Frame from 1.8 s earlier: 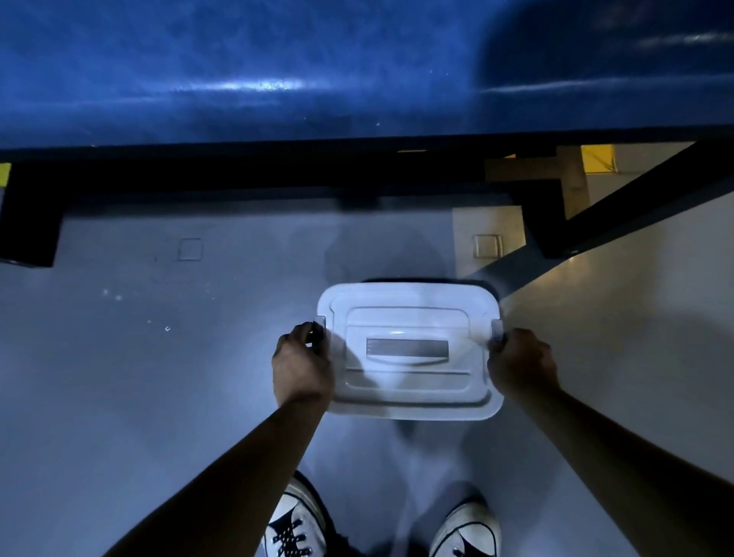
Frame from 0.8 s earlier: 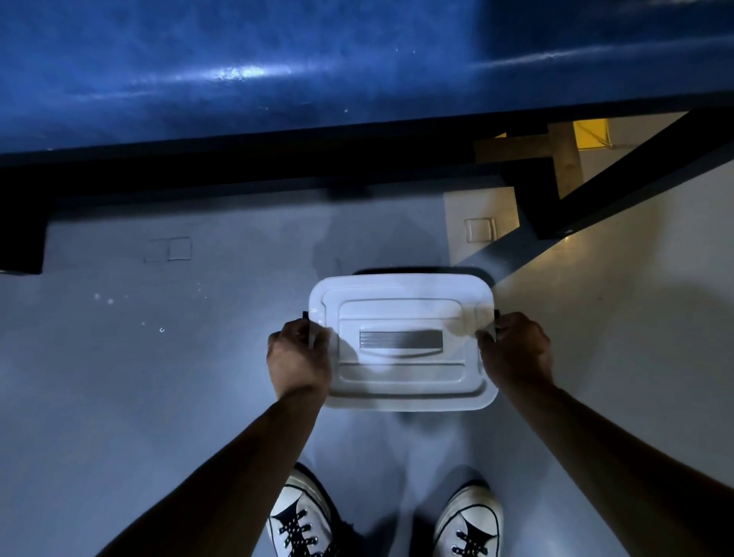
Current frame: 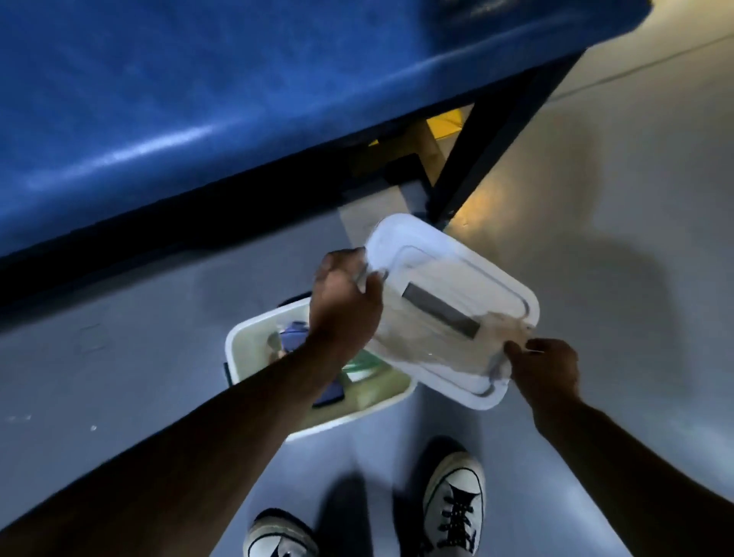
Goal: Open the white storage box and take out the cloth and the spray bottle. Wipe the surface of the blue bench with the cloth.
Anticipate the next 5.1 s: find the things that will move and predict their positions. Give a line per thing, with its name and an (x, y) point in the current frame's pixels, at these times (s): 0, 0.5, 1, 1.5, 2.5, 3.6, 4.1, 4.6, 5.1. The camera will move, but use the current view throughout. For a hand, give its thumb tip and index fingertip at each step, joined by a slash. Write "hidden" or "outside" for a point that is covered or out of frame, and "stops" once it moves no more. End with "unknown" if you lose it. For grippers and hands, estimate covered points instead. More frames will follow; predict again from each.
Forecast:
white plastic box lid: (445, 311) (486, 307) (478, 309) (478, 309) (478, 309) (478, 309) (481, 310) (474, 309) (479, 280)
blue-purple cloth: (305, 358) (305, 358) (305, 358) (305, 358) (323, 350) (398, 453) (389, 445) stops
green spray bottle: (361, 363) (361, 363) (361, 363) (361, 363) (386, 343) (454, 411) stops
left hand: (375, 272)/(370, 269) (443, 265)/(446, 246) (409, 260)/(410, 251) (274, 352)/(277, 350) (307, 384)/(308, 360) (412, 431)/(408, 414) (443, 281)/(428, 255) (439, 284)/(426, 264) (405, 259)/(403, 266)
right hand: (501, 346)/(509, 358) (530, 362)/(526, 358) (504, 341)/(501, 327) (356, 371)/(335, 332) (361, 376)/(384, 324) (500, 446)/(519, 409) (509, 347)/(521, 360) (518, 346)/(535, 353) (565, 305)/(580, 300)

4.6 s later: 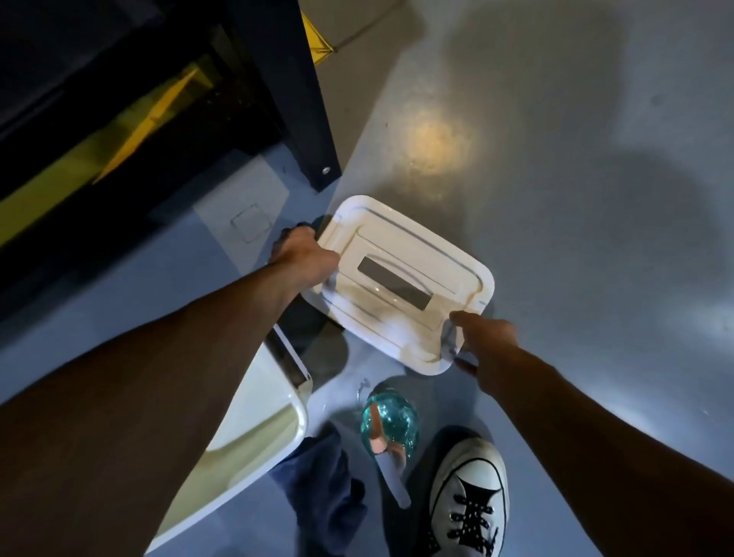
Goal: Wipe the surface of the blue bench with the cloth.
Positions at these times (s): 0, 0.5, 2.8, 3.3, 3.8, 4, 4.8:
white plastic box lid: (398, 284) (362, 256) (239, 357) stops
left hand: (337, 268)/(320, 246) (213, 264)/(218, 274) unknown
right hand: (454, 319)/(474, 325) (464, 266)/(490, 251) unknown

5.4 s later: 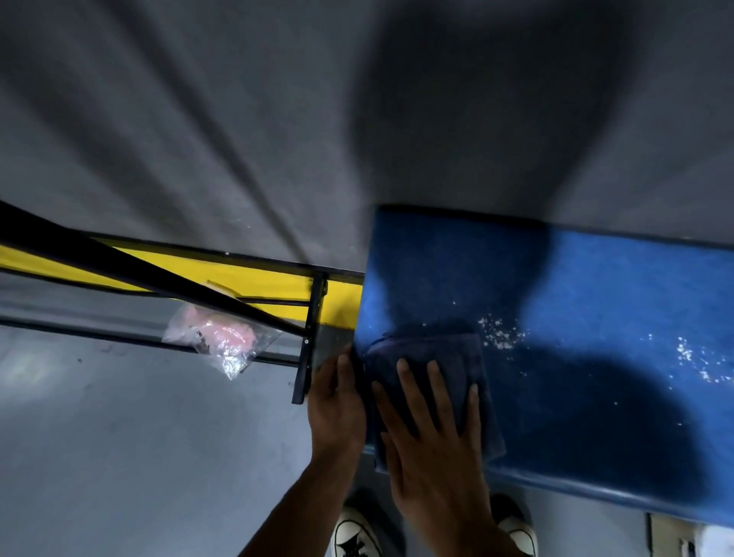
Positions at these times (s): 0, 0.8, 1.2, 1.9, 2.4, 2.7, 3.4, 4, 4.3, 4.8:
blue-purple cloth: (429, 390) (404, 267) (416, 380) (490, 320) (510, 374) (527, 287) (613, 415) (622, 286) (641, 290) (730, 433)
left hand: (340, 354)/(366, 357) (341, 354)/(357, 350) (341, 355)/(358, 346) (364, 365)/(357, 339) (423, 366)/(423, 323) (424, 357)/(424, 321) (452, 359)/(427, 327) (545, 379)/(531, 337) (547, 381)/(534, 338) (575, 394)/(558, 346)
right hand: (387, 450)/(382, 386) (371, 318)/(366, 294) (379, 436)/(363, 385) (443, 353)/(440, 300) (502, 438)/(461, 386) (522, 339)/(484, 294) (591, 475)/(562, 409) (608, 327)/(573, 284) (617, 329)/(589, 281) (690, 492)/(670, 420)

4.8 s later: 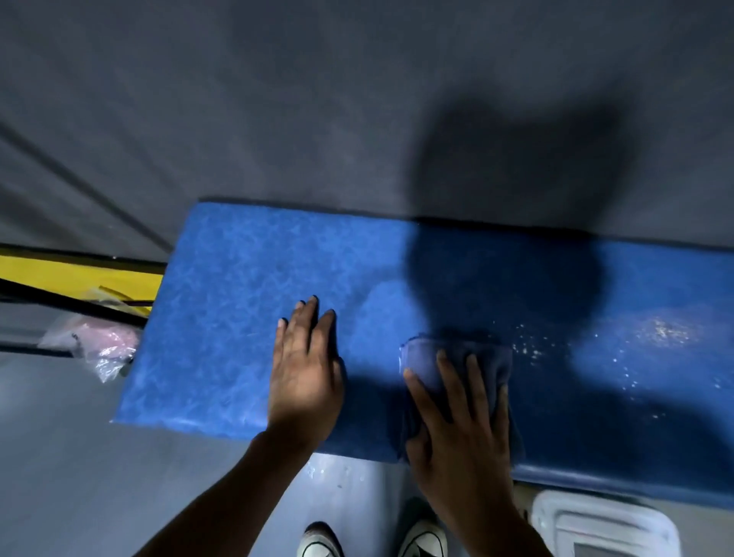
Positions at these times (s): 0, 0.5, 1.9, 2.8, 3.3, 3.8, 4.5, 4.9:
blue-purple cloth: (456, 385) (447, 305) (535, 392) (582, 330) (630, 407) (636, 294) (725, 415) outside
left hand: (325, 357)/(324, 316) (360, 358)/(362, 315) (436, 373)/(427, 328) (448, 373)/(437, 329) (503, 384)/(490, 342) (533, 388)/(525, 338) (573, 374)/(566, 348) (629, 387)/(627, 350)
right hand: (420, 440)/(412, 377) (418, 345)/(408, 293) (498, 439)/(490, 377) (555, 367)/(536, 317) (590, 442)/(582, 386) (607, 328)/(581, 277) (695, 460)/(670, 395) (711, 465)/(692, 401)

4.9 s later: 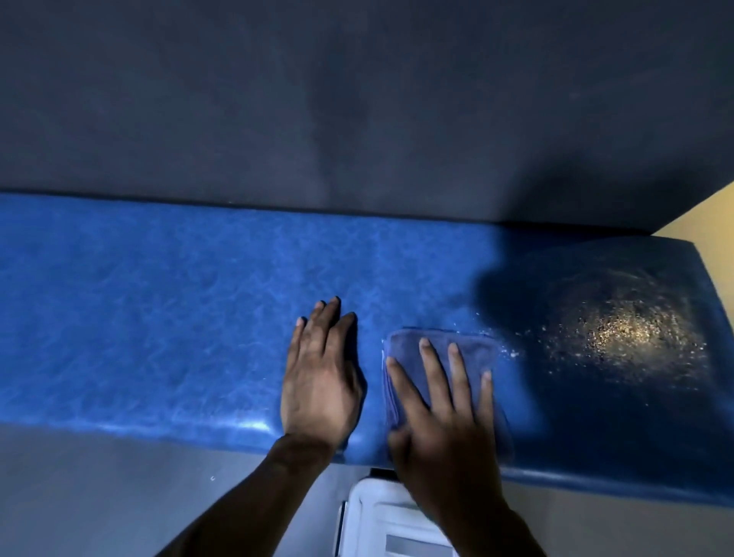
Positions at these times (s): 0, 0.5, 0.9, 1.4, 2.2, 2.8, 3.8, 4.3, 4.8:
blue-purple cloth: (442, 379) (463, 262) (525, 356) (559, 349) (599, 286) (670, 425) (703, 325) (673, 445) (622, 497)
left hand: (341, 353)/(345, 316) (340, 356)/(343, 315) (338, 357)/(342, 314) (351, 342)/(346, 316) (491, 343)/(467, 315) (508, 344)/(489, 314) (578, 368)/(559, 330) (570, 372)/(561, 337) (567, 540)/(594, 504)
right hand: (404, 427)/(396, 364) (434, 291)/(423, 247) (491, 400)/(482, 338) (522, 395)/(505, 332) (576, 324)/(552, 272) (621, 477)/(609, 403) (682, 342)/(682, 298) (614, 483)/(629, 407) outside/(592, 507)

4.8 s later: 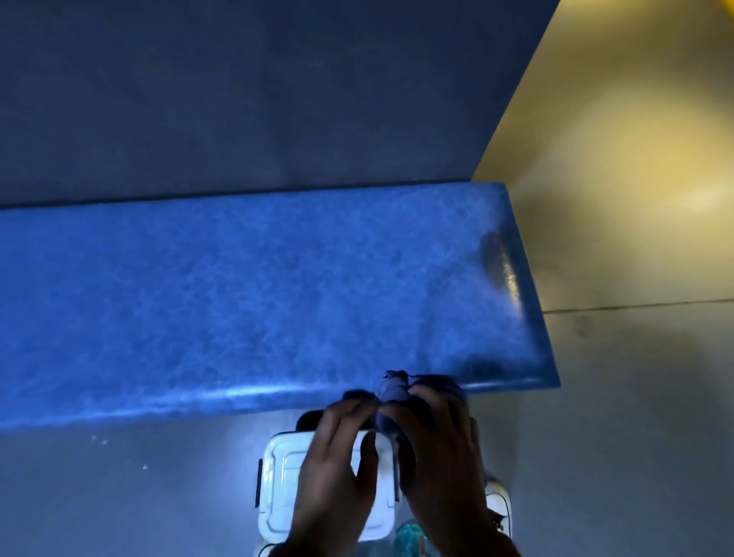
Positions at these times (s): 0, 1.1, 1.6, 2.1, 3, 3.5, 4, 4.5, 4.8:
blue-purple cloth: (413, 396) (539, 339) (546, 344) (491, 202) (544, 426) (527, 524) outside outside outside
left hand: (369, 436)/(384, 404) (488, 368)/(493, 355) (481, 359)/(477, 329) (472, 356)/(477, 326) (481, 375)/(484, 343) (495, 520)/(487, 486) outside outside/(332, 556) outside
right hand: (403, 445)/(385, 407) (524, 361)/(502, 317) (521, 371)/(512, 324) (493, 208)/(487, 186) (506, 448)/(505, 410) (504, 508)/(500, 463) outside outside outside

